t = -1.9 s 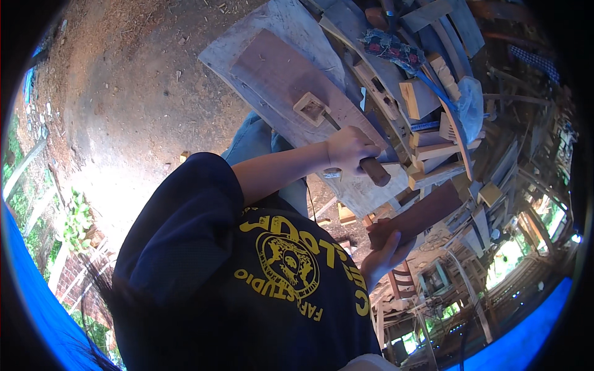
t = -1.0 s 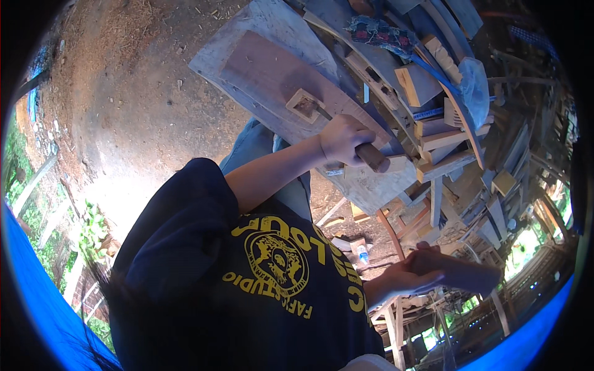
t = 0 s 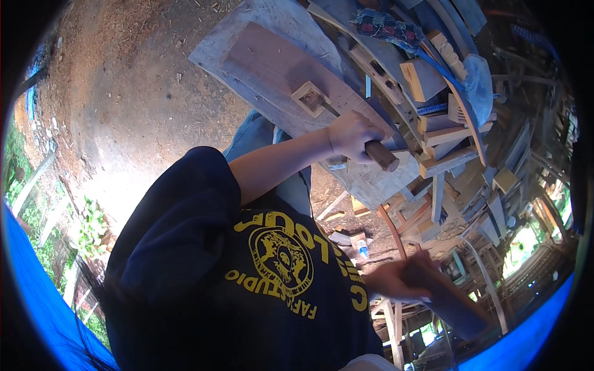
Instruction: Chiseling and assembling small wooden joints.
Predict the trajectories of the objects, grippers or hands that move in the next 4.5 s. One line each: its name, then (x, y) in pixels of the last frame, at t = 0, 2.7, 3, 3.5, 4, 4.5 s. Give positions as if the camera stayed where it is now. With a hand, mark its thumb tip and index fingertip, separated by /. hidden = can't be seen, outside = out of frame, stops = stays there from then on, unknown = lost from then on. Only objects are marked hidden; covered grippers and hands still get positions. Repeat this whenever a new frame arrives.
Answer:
wood-handled chisel: (376, 151) (372, 161) (372, 166) (371, 168) (370, 166) (376, 169)
dark wooden mallet block: (447, 299) (387, 197) (409, 222) (399, 219) (397, 216) (419, 283)
left hand: (377, 156)/(375, 143) (371, 161)/(372, 153) (371, 168)/(375, 156) (370, 169)/(373, 159) (368, 168)/(372, 157) (374, 169)/(374, 158)
right hand: (421, 271)/(432, 253) (372, 217)/(383, 213) (398, 231)/(402, 223) (388, 229)/(393, 223) (384, 226)/(389, 220) (400, 247)/(401, 233)

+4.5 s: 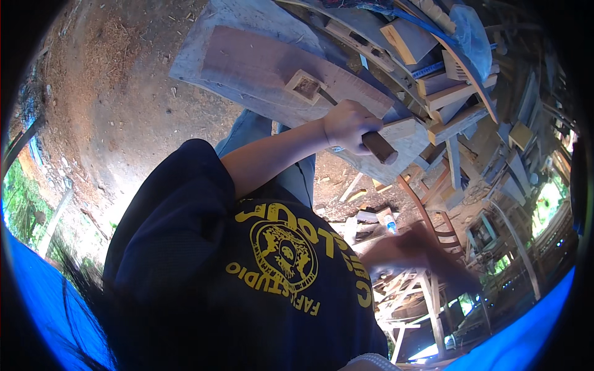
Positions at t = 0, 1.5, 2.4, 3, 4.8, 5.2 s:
dark wooden mallet block: (439, 260) (448, 230) (445, 261) (398, 182) (409, 185) (453, 265)
right hand: (413, 224)/(413, 207) (435, 241)/(442, 227) (413, 224)/(419, 211) (383, 199)/(392, 194) (397, 198)/(401, 192) (428, 270)/(438, 245)

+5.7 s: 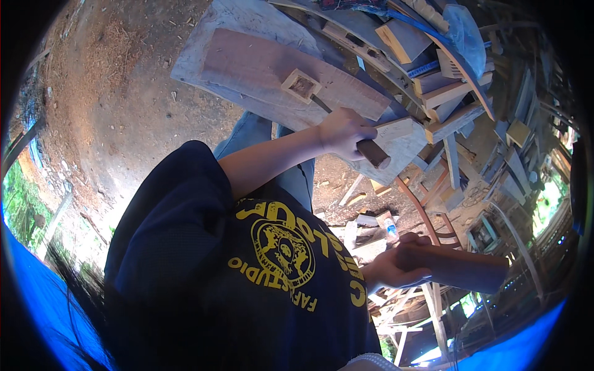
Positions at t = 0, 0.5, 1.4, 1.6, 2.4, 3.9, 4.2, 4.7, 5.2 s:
wood-handled chisel: (368, 149) (369, 147) (367, 144) (365, 139) (363, 148) (353, 159) (351, 150) (352, 145) (354, 144)
dark wooden mallet block: (452, 265) (448, 299) (447, 307) (393, 171) (383, 176) (422, 235) (423, 226) (427, 219) (423, 257)
left hand: (368, 149)/(366, 141) (369, 148)/(367, 140) (366, 145)/(365, 135) (364, 140)/(361, 131) (361, 148)/(358, 139) (349, 159)/(354, 150) (349, 152)/(352, 142) (352, 147)/(352, 137) (354, 145)/(352, 134)
right hand: (431, 274)/(447, 251) (398, 226)/(414, 211) (380, 199)/(403, 198) (373, 188)/(387, 181) (358, 192)/(380, 192) (407, 241)/(417, 225) (407, 230)/(416, 218) (414, 227)/(420, 213) (410, 259)/(411, 233)

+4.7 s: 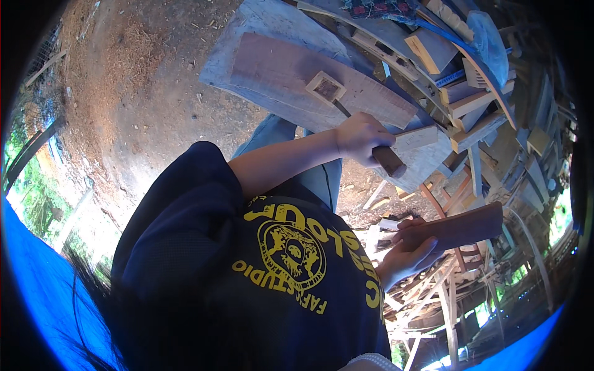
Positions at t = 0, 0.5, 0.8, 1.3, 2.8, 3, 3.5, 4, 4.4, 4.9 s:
wood-handled chisel: (383, 156) (386, 154) (387, 144) (395, 149) (389, 153) (390, 150) (391, 139) (382, 144) (381, 133) (381, 150)
dark wooden mallet block: (452, 230) (445, 266) (472, 267) (436, 212) (432, 226) (431, 222) (432, 214) (411, 174) (396, 171) (402, 182)
left hand: (383, 158)/(384, 148) (386, 155)/(384, 145) (387, 148)/(386, 138) (392, 152)/(390, 143) (384, 153)/(389, 145) (384, 150)/(388, 142) (389, 146)/(388, 134) (381, 149)/(381, 138) (382, 140)/(380, 129) (382, 154)/(381, 144)
right hand: (439, 238)/(445, 223) (433, 267)/(436, 241) (389, 204)/(402, 201) (422, 226)/(433, 220) (414, 231)/(427, 221) (415, 229)/(426, 219) (413, 223)/(425, 214) (352, 221)/(359, 206) (375, 189)/(387, 192) (386, 205)/(400, 199)

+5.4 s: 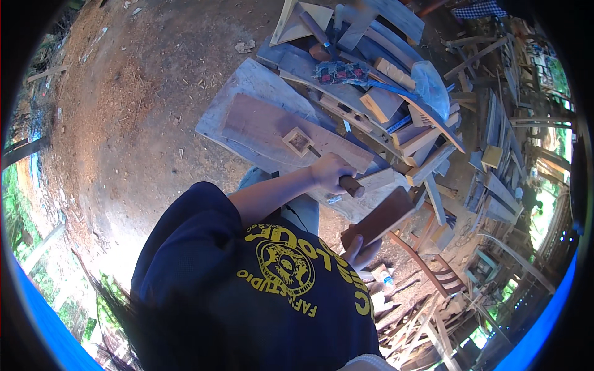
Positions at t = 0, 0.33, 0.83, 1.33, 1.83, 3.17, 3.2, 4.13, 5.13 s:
wood-handled chisel: (347, 183) (348, 181) (355, 180) (358, 178) (359, 177) (357, 187) (357, 187) (350, 183) (356, 178)
dark wooden mallet block: (379, 220) (382, 218) (412, 251) (377, 201) (399, 202) (411, 216) (411, 216) (370, 201) (429, 225)
left hand: (349, 188)/(348, 178) (350, 186)/(349, 177) (351, 181)/(350, 172) (357, 180)/(353, 172) (358, 179)/(354, 172) (353, 189)/(353, 181) (353, 189)/(353, 181) (352, 188)/(352, 180) (353, 182)/(351, 175)
right hand: (358, 232)/(370, 226) (366, 232)/(374, 227) (360, 223)/(367, 221) (358, 217)/(373, 213) (388, 219)/(394, 216) (398, 222)/(408, 218) (398, 222)/(409, 218) (362, 223)/(378, 221) (411, 232)/(428, 224)

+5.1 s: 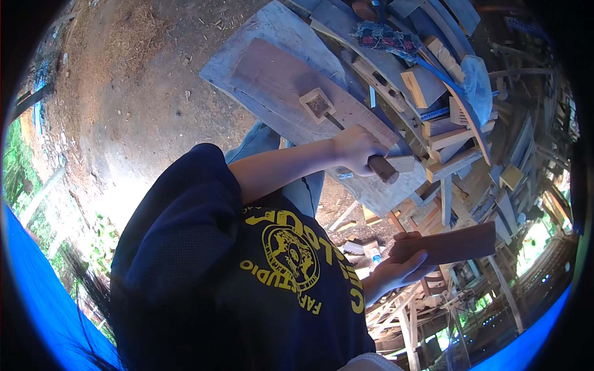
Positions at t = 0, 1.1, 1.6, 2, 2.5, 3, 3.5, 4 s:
wood-handled chisel: (378, 164) (370, 164) (374, 165) (379, 154) (375, 164) (374, 167) (284, 106) (293, 105)
dark wooden mallet block: (445, 247) (432, 288) (421, 238) (445, 288) (392, 192) (434, 253) (417, 232) (395, 224)
small mortised wooden block: (316, 105) (316, 105) (316, 105) (316, 105) (316, 105) (316, 105) (323, 106) (327, 120)
left hand: (374, 168)/(374, 159) (367, 166)/(367, 158) (372, 168)/(373, 159) (375, 160)/(377, 151) (370, 165)/(370, 157) (371, 170)/(373, 163) (308, 112)/(316, 91) (314, 118)/(297, 118)
right hand: (424, 250)/(442, 242) (392, 273)/(397, 244) (409, 239)/(417, 231) (433, 286)/(429, 256) (383, 216)/(394, 215) (414, 258)/(429, 254) (398, 241)/(409, 239) (377, 236)/(383, 237)

